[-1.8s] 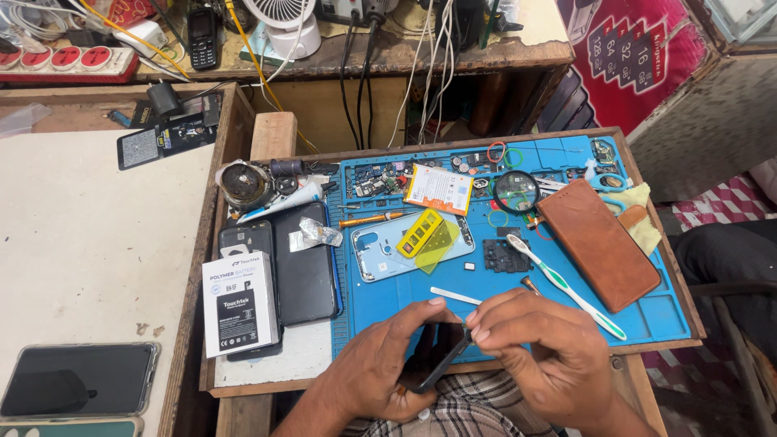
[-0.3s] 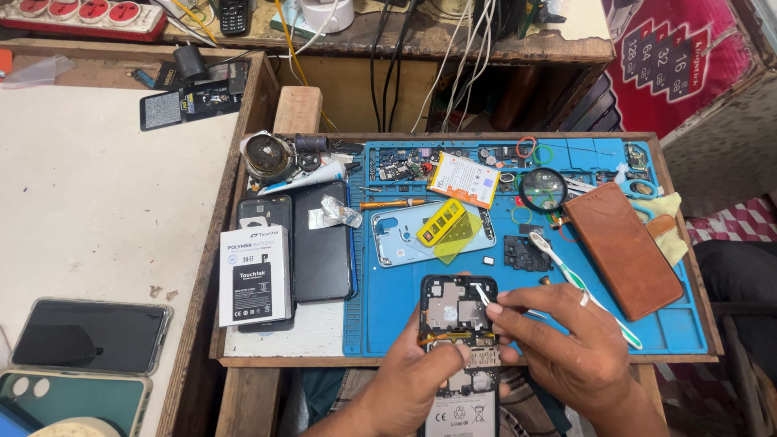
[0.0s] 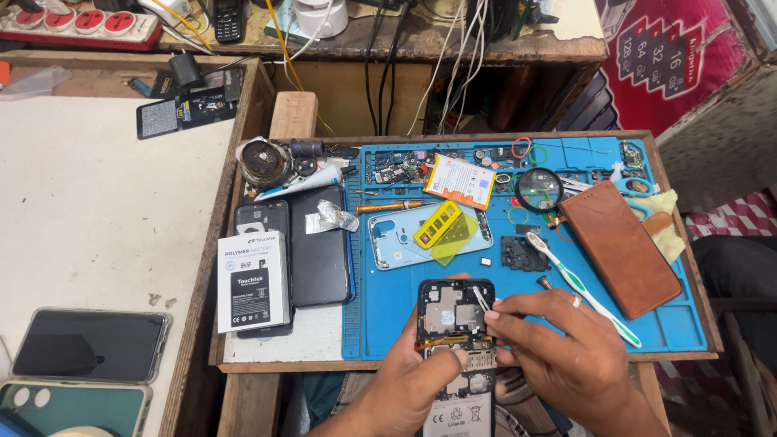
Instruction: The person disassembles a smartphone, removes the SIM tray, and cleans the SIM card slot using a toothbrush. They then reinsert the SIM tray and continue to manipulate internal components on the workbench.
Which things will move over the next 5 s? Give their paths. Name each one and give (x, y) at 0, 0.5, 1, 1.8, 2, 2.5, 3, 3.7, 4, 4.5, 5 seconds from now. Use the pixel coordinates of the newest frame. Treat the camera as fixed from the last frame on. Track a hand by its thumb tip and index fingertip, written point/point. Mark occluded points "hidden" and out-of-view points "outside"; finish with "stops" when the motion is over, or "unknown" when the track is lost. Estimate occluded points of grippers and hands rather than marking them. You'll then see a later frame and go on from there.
black smartphone with open back: (456, 364) (464, 367) (462, 360) (464, 357) (463, 357) (457, 356) (447, 362) (460, 342) (472, 344) (470, 337) (470, 335)
small metal blade: (481, 299) (488, 314) (490, 309) (486, 307) (490, 307) (480, 296) hidden hidden hidden (515, 316) (512, 307)
left hand: (461, 349)/(469, 287) (462, 364)/(476, 282) (459, 362)/(467, 277) (464, 359)/(459, 271) (462, 360)/(457, 274) (453, 344)/(456, 279) (451, 343)/(465, 299) (444, 376)/(474, 281) (460, 368)/(489, 299) (462, 358)/(481, 293) (463, 353)/(482, 291)
right hand: (491, 341)/(490, 317) (493, 342)/(502, 316) (494, 335)/(504, 314) (486, 327)/(499, 312) (489, 324)/(495, 314) (479, 315)/(492, 293) (493, 351)/(473, 314) (580, 280)/(586, 265) (565, 310)/(570, 261) (517, 330)/(533, 320) (514, 324)/(532, 314)

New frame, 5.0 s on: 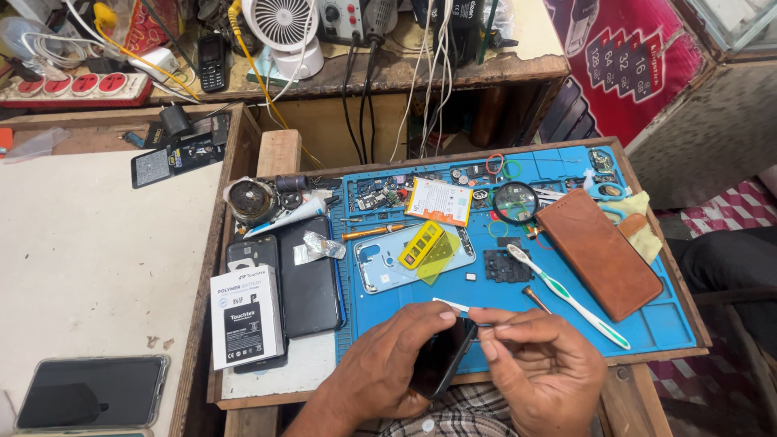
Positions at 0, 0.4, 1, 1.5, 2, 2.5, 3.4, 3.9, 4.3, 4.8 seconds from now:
black smartphone with open back: (444, 357) (442, 358) (436, 357) (411, 340) (398, 340) (394, 345) (399, 346) (402, 349) (384, 335) (392, 333)
small metal blade: (484, 325) (480, 327) (475, 334) (540, 313) hidden hidden hidden hidden (511, 323) (477, 345)
left hand: (442, 375)/(448, 313) (440, 381)/(447, 314) (440, 382)/(443, 311) (441, 387)/(460, 334) (438, 369)/(454, 345) (437, 370)/(450, 345) (435, 372)/(447, 344) (434, 371)/(453, 343) (414, 342)/(427, 308) (419, 349)/(416, 288)
right hand: (488, 342)/(504, 331) (483, 341)/(498, 330) (490, 334)/(495, 319) (566, 308)/(556, 296) (512, 373)/(519, 368) (490, 377)/(498, 373) (487, 375)/(490, 371) (489, 369)/(495, 369) (522, 319)/(523, 307) (482, 339)/(485, 333)

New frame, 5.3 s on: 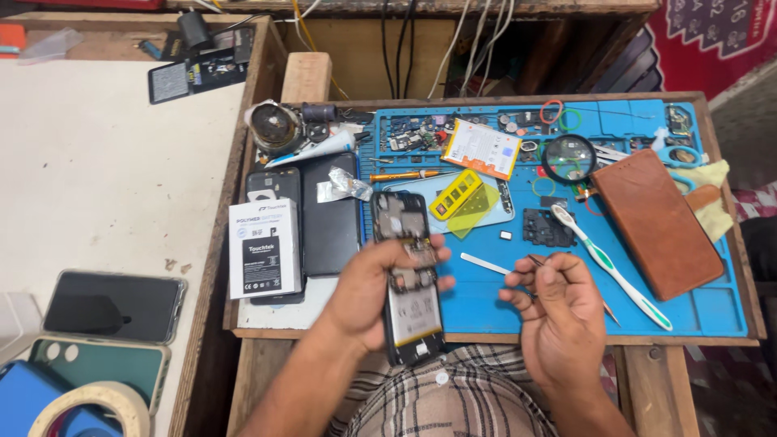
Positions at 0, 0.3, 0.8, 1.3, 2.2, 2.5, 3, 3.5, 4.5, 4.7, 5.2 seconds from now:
black smartphone with open back: (408, 279) (424, 350) (423, 353) (418, 343) (405, 317) (386, 315) (407, 314) (432, 329) (417, 328) (418, 325) (423, 317)
phone motherboard: (413, 263) (431, 346) (429, 352) (424, 339) (450, 286) (468, 267) (460, 275) (482, 307) (460, 330) (456, 327) (449, 329)
small metal blade: (538, 263) (540, 271) (538, 277) (507, 288) hidden hidden hidden hidden hidden hidden hidden
left hand: (410, 249)/(433, 232) (381, 285)/(448, 285) (391, 296)/(457, 290) (362, 280)/(444, 275) (370, 258)/(410, 254) (353, 258)/(385, 252) (384, 264)/(396, 253) (441, 296)/(428, 263) (456, 333)/(417, 258) (452, 340)/(415, 249) (439, 342)/(417, 243)
right hand: (549, 271)/(544, 267) (556, 280)/(549, 274) (556, 286)/(548, 283) (515, 298)/(513, 287) (480, 297)/(490, 267) (499, 267)/(509, 241) (493, 275)/(502, 247) (501, 318)/(508, 285) (516, 297)/(514, 281) (501, 299)/(498, 286) (473, 271)/(469, 262)

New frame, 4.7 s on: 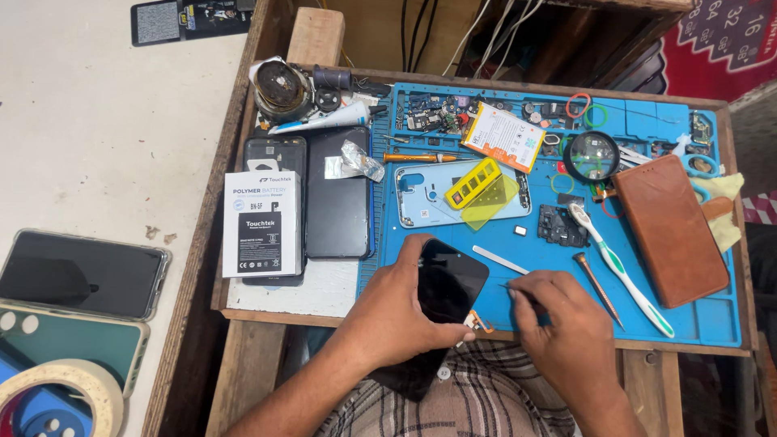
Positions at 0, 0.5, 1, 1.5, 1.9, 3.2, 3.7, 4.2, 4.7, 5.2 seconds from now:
left hand: (468, 336)/(432, 237) (452, 336)/(433, 230) (453, 334)/(439, 228) (453, 334)/(440, 242) (452, 335)/(438, 250) (449, 337)/(437, 252) (449, 337)/(438, 251) stops
right hand: (517, 295)/(515, 282) (492, 265)/(489, 255) (479, 264)/(476, 251) (476, 263)/(472, 251) (478, 265)/(474, 253) (471, 261)/(470, 250) (469, 262)/(467, 249) (469, 263)/(467, 249) (467, 263)/(466, 248) (477, 263)/(475, 247)

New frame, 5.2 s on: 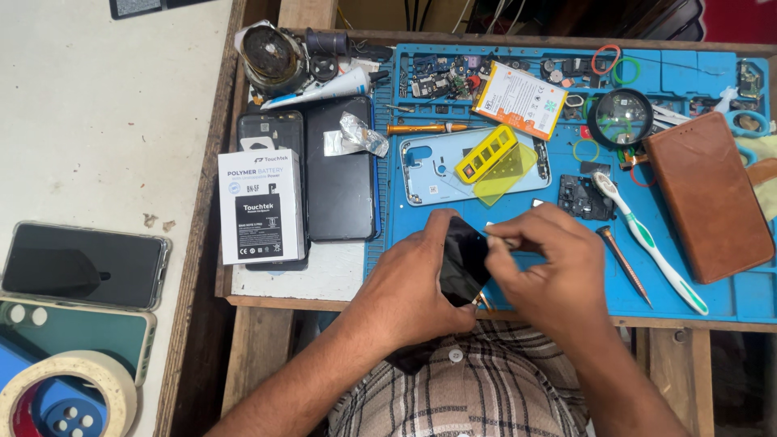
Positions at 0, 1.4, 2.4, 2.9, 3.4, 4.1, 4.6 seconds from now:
black smartphone with open back: (450, 289) hidden (507, 303) stops
small metal blade: (488, 239) hidden (533, 252) (530, 251) (534, 253) (540, 257) (533, 256)
right hand: (494, 242)/(492, 224) (525, 236)/(534, 214) (537, 260)/(550, 250) (533, 256)/(549, 254) (537, 256)/(551, 255) (545, 255)/(560, 255) (534, 255)/(551, 256)

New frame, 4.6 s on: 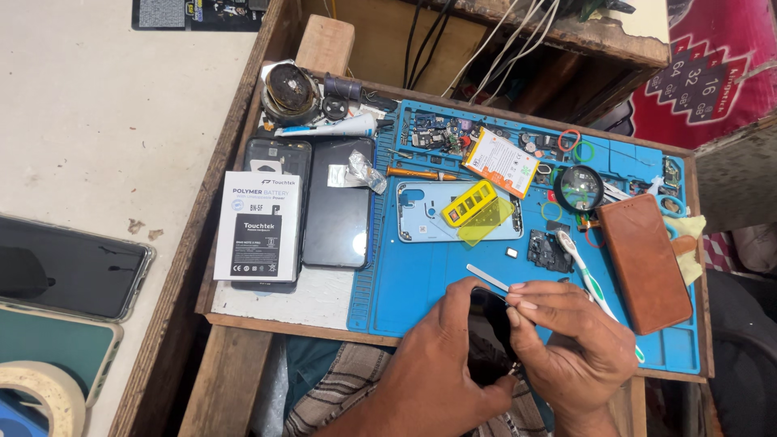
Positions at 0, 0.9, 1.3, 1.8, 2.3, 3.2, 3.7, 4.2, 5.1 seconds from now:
small metal blade: (511, 306) (514, 307) (536, 306) (513, 299) (511, 300) (511, 302) (508, 300) (531, 297) (509, 299)
right hand: (511, 305)/(527, 307) (513, 308)/(528, 310) (532, 302)/(544, 300) (518, 305)/(531, 300) (514, 304)/(527, 302) (516, 302)/(529, 305) (512, 302)/(525, 303) (536, 300)/(550, 295) (513, 304)/(526, 299)

